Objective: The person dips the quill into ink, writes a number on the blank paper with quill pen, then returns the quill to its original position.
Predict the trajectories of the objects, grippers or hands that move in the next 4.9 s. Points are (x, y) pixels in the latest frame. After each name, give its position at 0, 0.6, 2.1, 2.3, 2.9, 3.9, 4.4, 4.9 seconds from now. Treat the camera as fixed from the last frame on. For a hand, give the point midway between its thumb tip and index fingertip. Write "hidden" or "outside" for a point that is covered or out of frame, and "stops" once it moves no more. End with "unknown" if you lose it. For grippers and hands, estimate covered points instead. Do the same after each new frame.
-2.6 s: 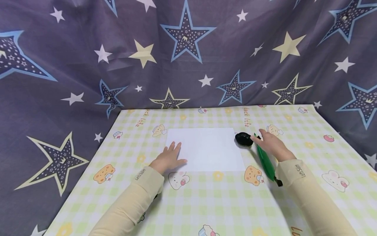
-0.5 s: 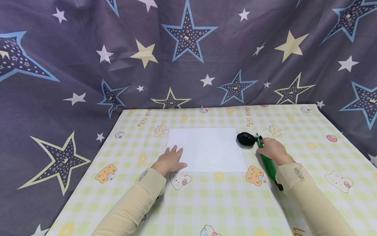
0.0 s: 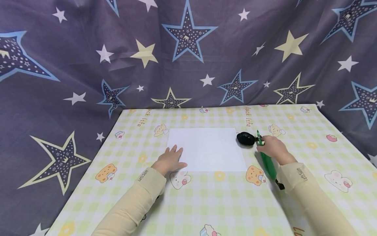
green feather quill pen: (266, 159) (266, 158) (252, 134) (257, 123) (263, 123) (267, 123) stops
right hand: (254, 144) (253, 143) (256, 136) (255, 133) (252, 132) stops

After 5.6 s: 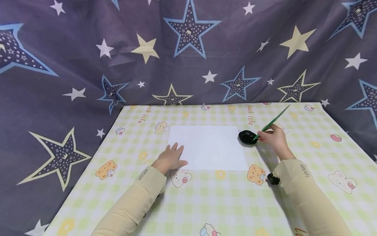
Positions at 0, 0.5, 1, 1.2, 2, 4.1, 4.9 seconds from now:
green feather quill pen: (272, 123) (272, 121) (270, 118) (266, 116) (253, 109) (225, 113) (221, 116)
right hand: (254, 131) (256, 128) (255, 123) (252, 120) (238, 114) (213, 118) (210, 121)

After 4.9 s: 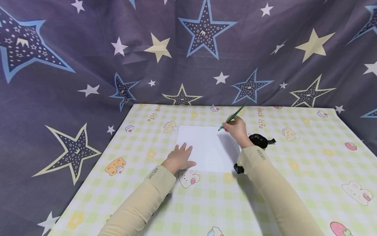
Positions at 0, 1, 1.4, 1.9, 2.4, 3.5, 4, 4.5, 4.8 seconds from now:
green feather quill pen: (232, 118) (231, 119) (231, 120) (231, 120) (230, 121) (229, 122) stops
right hand: (220, 123) (218, 125) (219, 126) (218, 127) (218, 128) (216, 129) (216, 130) stops

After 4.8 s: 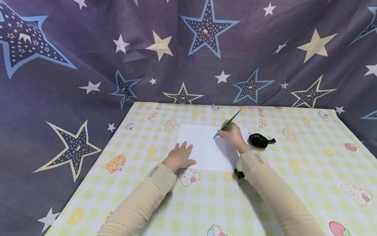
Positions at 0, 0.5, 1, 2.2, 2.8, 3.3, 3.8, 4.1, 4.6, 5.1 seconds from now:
green feather quill pen: (227, 123) (227, 124) (227, 125) (228, 127) (228, 128) (228, 129) (228, 131) stops
right hand: (215, 130) (215, 131) (214, 132) (214, 135) (215, 136) (215, 137) (215, 139) (215, 139) stops

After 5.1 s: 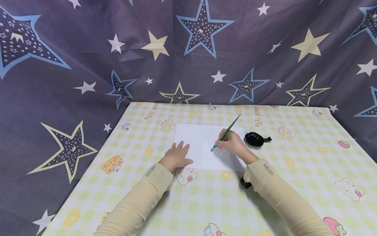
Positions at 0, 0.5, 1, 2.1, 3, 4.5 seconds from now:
green feather quill pen: (226, 132) (227, 133) (228, 134) (230, 136) (235, 138) (241, 139)
right hand: (213, 141) (214, 142) (214, 143) (216, 145) (221, 148) (228, 148)

